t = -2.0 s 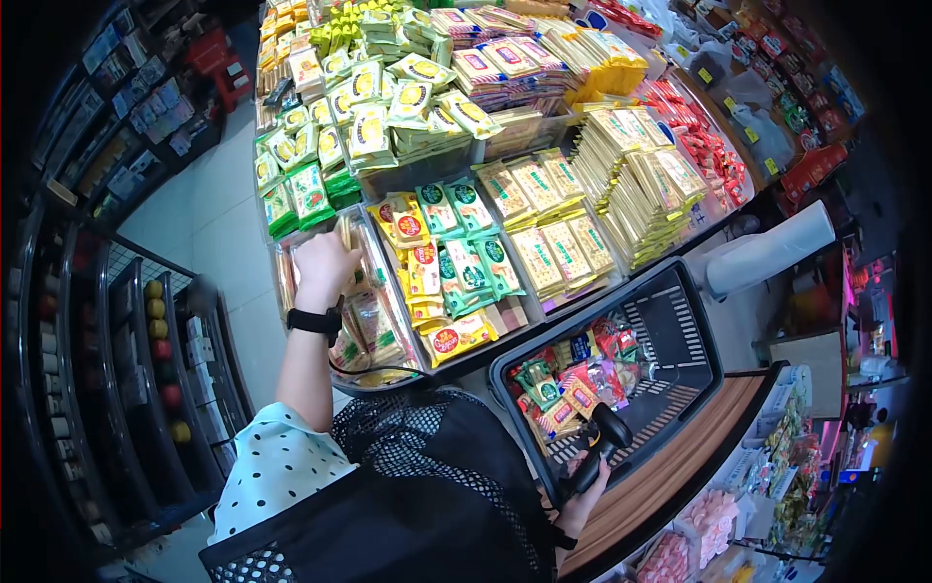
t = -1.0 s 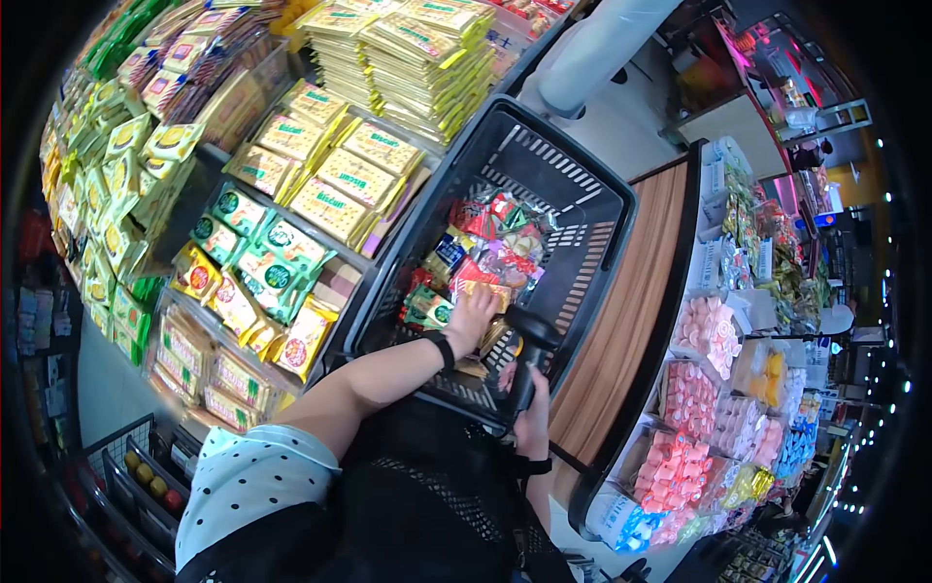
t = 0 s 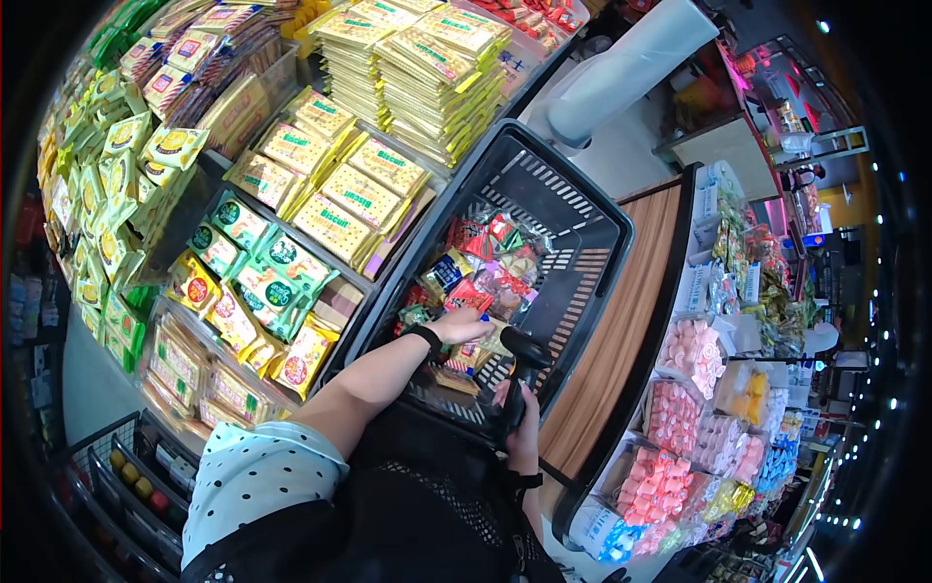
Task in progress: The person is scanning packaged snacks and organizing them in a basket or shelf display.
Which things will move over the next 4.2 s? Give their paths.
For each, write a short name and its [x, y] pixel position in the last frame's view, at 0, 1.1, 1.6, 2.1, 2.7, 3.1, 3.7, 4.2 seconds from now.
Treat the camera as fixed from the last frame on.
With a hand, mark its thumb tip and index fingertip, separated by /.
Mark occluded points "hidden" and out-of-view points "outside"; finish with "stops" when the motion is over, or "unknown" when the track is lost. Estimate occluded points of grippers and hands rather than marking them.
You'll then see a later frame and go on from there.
black barcode scanner: [521, 364] [523, 366] [524, 365] [526, 366] [574, 348] [560, 349] [565, 310] [561, 344]
pink-label cracker packet: [491, 335] [309, 180] [150, 74] [156, 71] [156, 71] [156, 71] [156, 71] hidden
left hand: [490, 327]/[477, 334] [315, 232]/[292, 173] [175, 95]/[145, 74] [234, 37]/[202, 22] [596, 346]/[570, 298] [578, 324]/[573, 325] [578, 300]/[563, 284] [569, 349]/[547, 314]
right hand: [524, 382]/[499, 386] [530, 376]/[515, 375] [529, 375]/[515, 373] [530, 376]/[516, 370] [544, 370]/[575, 360] [549, 407]/[583, 397] [479, 412]/[486, 404] [513, 422]/[567, 409]

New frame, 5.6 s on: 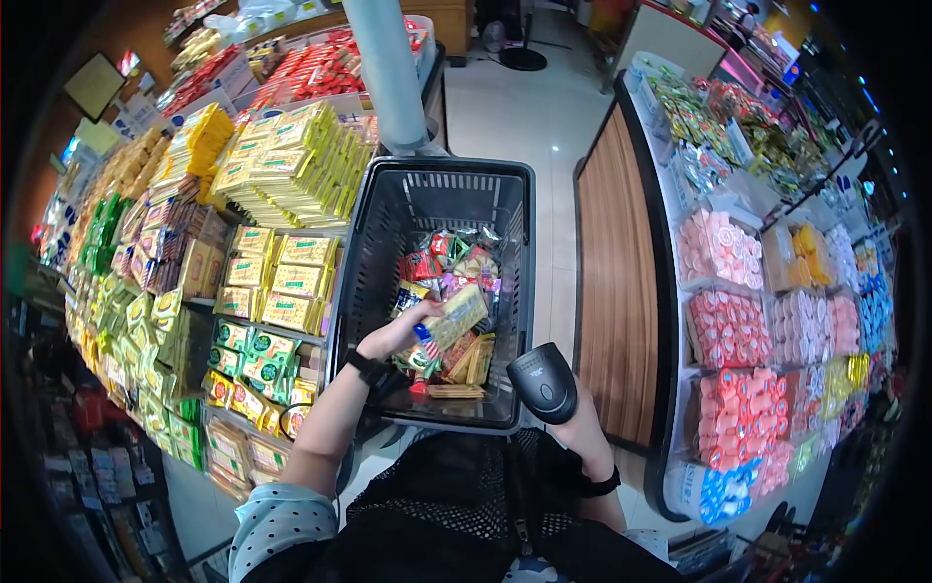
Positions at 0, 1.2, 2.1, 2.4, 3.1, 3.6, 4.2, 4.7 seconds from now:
black barcode scanner: [543, 383] [423, 362] [484, 276] [543, 318] [605, 330] [564, 393] [522, 350] [464, 331]
pink-label cracker packet: [453, 318] [174, 340] hidden hidden hidden hidden hidden hidden
yellow biscuit packet: [479, 359] [479, 359] [479, 359] [482, 349] [473, 327] [434, 432] [340, 400] [263, 305]
left hand: [436, 306]/[458, 311] [175, 346]/[161, 355] [336, 292]/[327, 273] [476, 351]/[466, 334] [442, 318]/[449, 325] [466, 402]/[475, 405] [310, 423]/[327, 410] [247, 348]/[262, 341]
right hand: [534, 402]/[542, 370] [426, 392]/[417, 356] [469, 303]/[484, 282] [531, 344]/[549, 318] [604, 351]/[611, 329] [576, 419]/[561, 398] [522, 365]/[504, 355] [458, 336]/[454, 336]

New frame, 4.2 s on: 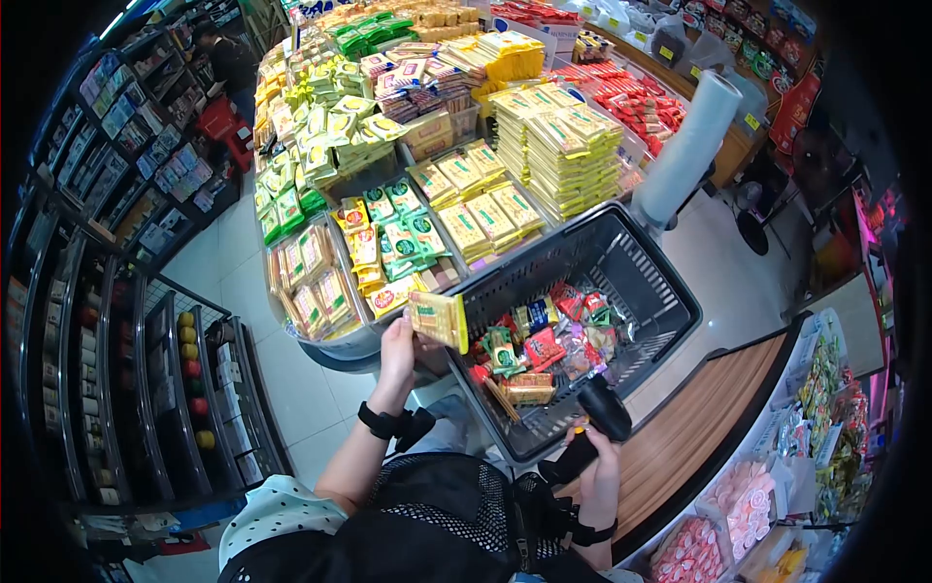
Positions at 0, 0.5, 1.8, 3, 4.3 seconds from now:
black barcode scanner: [599, 418] [574, 369] [577, 362] [634, 488] [626, 480]
yellow biscuit packet: [437, 319] [451, 202] [514, 191] stops
yellow biscuit packet: [529, 383] [529, 383] [529, 383] [601, 380] [491, 280]
left hand: [405, 308]/[425, 315] [415, 216]/[430, 225] [516, 209]/[516, 204] [588, 363]/[608, 364] [479, 293]/[471, 291]
right hand: [589, 427]/[583, 410] [568, 368]/[562, 366] [570, 353]/[574, 350] [625, 489]/[628, 481] [610, 480]/[620, 465]

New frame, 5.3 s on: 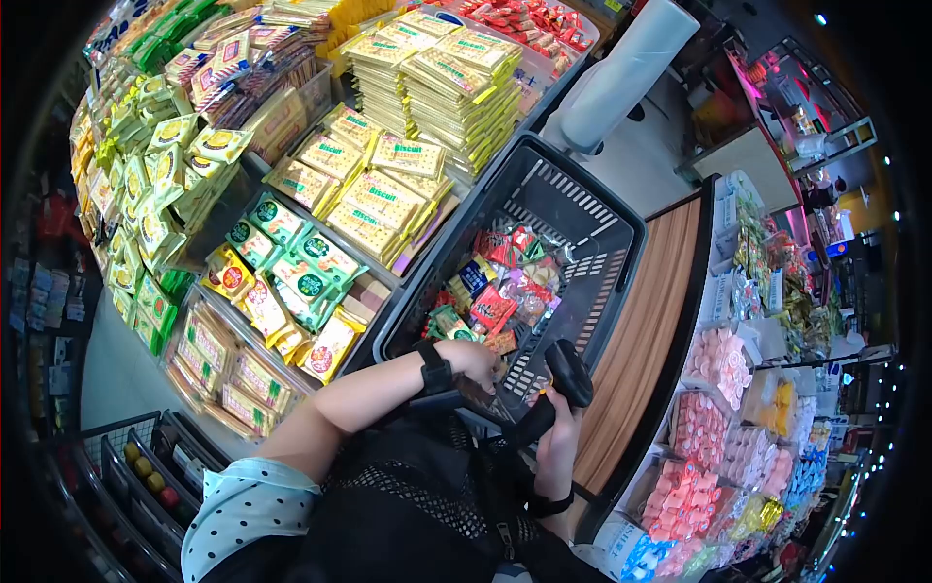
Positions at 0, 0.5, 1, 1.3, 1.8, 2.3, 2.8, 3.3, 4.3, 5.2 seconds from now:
black barcode scanner: [562, 383] [567, 381] [605, 387] [628, 398] [600, 414] [545, 421] [541, 391] [548, 385] [589, 401] [559, 405]
clear-wrapped cracker packet: [478, 385] [489, 366] [493, 366] [498, 354] [514, 358] [412, 405] [256, 405] [247, 410] stops
green snack packet: [444, 319] [444, 319] [444, 319] [444, 319] [444, 319] [444, 319] [444, 319] [444, 319] [508, 313] [429, 376]
left hand: [493, 391]/[489, 376] [497, 362]/[487, 355] [497, 367]/[487, 355] [499, 369]/[495, 359] [514, 406]/[503, 371] [415, 483]/[389, 446] [274, 449]/[262, 439] [359, 358]/[334, 332] [523, 303]/[510, 300] [419, 353]/[454, 340]
right hand: [551, 383]/[558, 371] [555, 383]/[558, 373] [593, 393]/[593, 382] [616, 407]/[614, 396] [590, 439]/[589, 421] [544, 441]/[542, 420] [535, 416]/[538, 391] [537, 407]/[545, 384] [574, 419]/[587, 397] [552, 428]/[561, 400]

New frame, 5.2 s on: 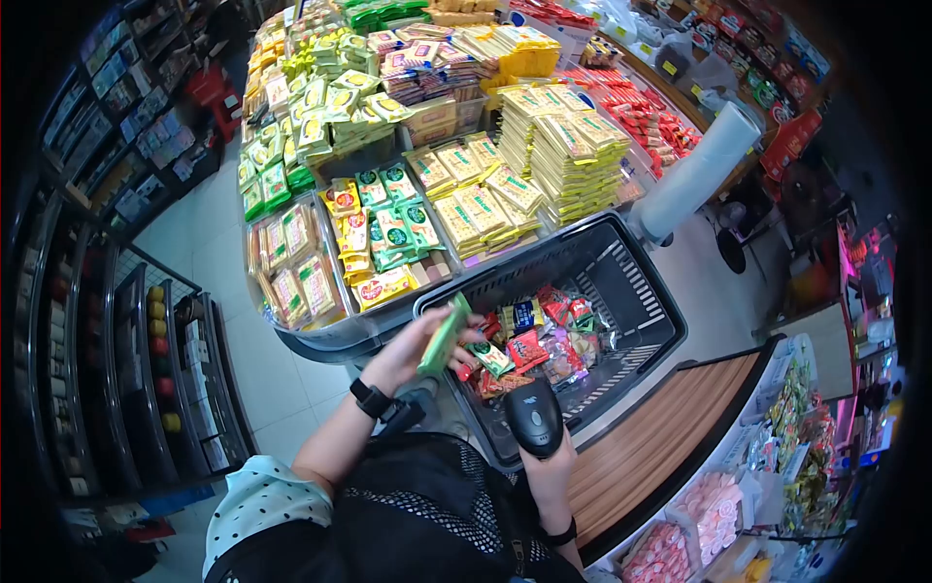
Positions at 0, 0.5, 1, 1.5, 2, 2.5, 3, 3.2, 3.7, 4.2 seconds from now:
black barcode scanner: [534, 418] [557, 446] [547, 415] [555, 455] [519, 409] [465, 405] [542, 448] [558, 470] [560, 452] hidden
green snack packet: [444, 335] [385, 174] [375, 186] [375, 186] [375, 186] [375, 186] [375, 186] [375, 186] [375, 186] hidden
green snack packet: [491, 359] [491, 359] [491, 359] [497, 361] [488, 354] [396, 342] [388, 215] [390, 221] [390, 221] hidden
left hand: [447, 303]/[479, 317] [400, 175]/[374, 166] [539, 319]/[558, 292] [501, 361]/[518, 352] [504, 338]/[510, 350] [401, 315]/[421, 331] [400, 217]/[383, 203] [420, 230]/[398, 203] outside/[794, 576] outside/[801, 551]
right hand: [518, 436]/[538, 415] [539, 458]/[558, 447] [530, 425]/[551, 417] [537, 460]/[559, 457] [506, 427]/[532, 407] [471, 429]/[482, 393] [527, 467]/[550, 452] [541, 487]/[565, 467] [555, 468]/[570, 452] [562, 509]/[586, 498]

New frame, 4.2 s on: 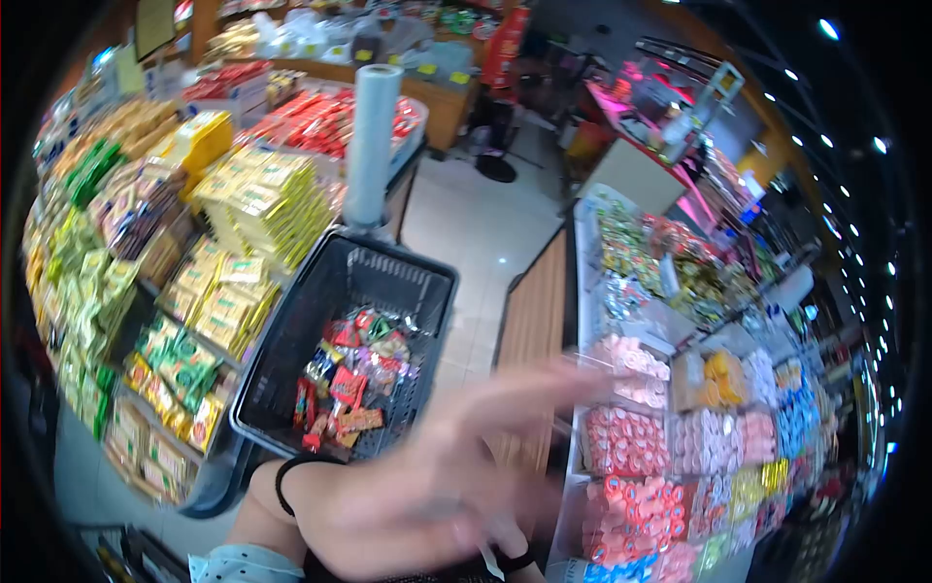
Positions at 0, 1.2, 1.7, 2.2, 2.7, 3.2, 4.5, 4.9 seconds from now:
black barcode scanner: hidden [424, 451] [423, 473] [471, 435] [496, 394] [511, 369] [528, 311] [531, 314]
dark plastic shopping basket: [349, 354] [362, 357] [398, 362] [428, 348] [437, 322] [442, 312] [448, 284] [453, 286]
left hand: [491, 539]/[554, 463] [274, 406]/[271, 385] [293, 395]/[296, 375] [334, 366]/[331, 329] [355, 333]/[339, 292] [357, 318]/[343, 312] [379, 279]/[364, 286] [397, 283]/[375, 276]
right hand: [467, 484]/[479, 460] [404, 452]/[440, 456] [408, 475]/[439, 477] [453, 436]/[490, 441] [476, 399]/[511, 397] [490, 374]/[528, 370] [508, 326]/[519, 311] [515, 326]/[537, 320]

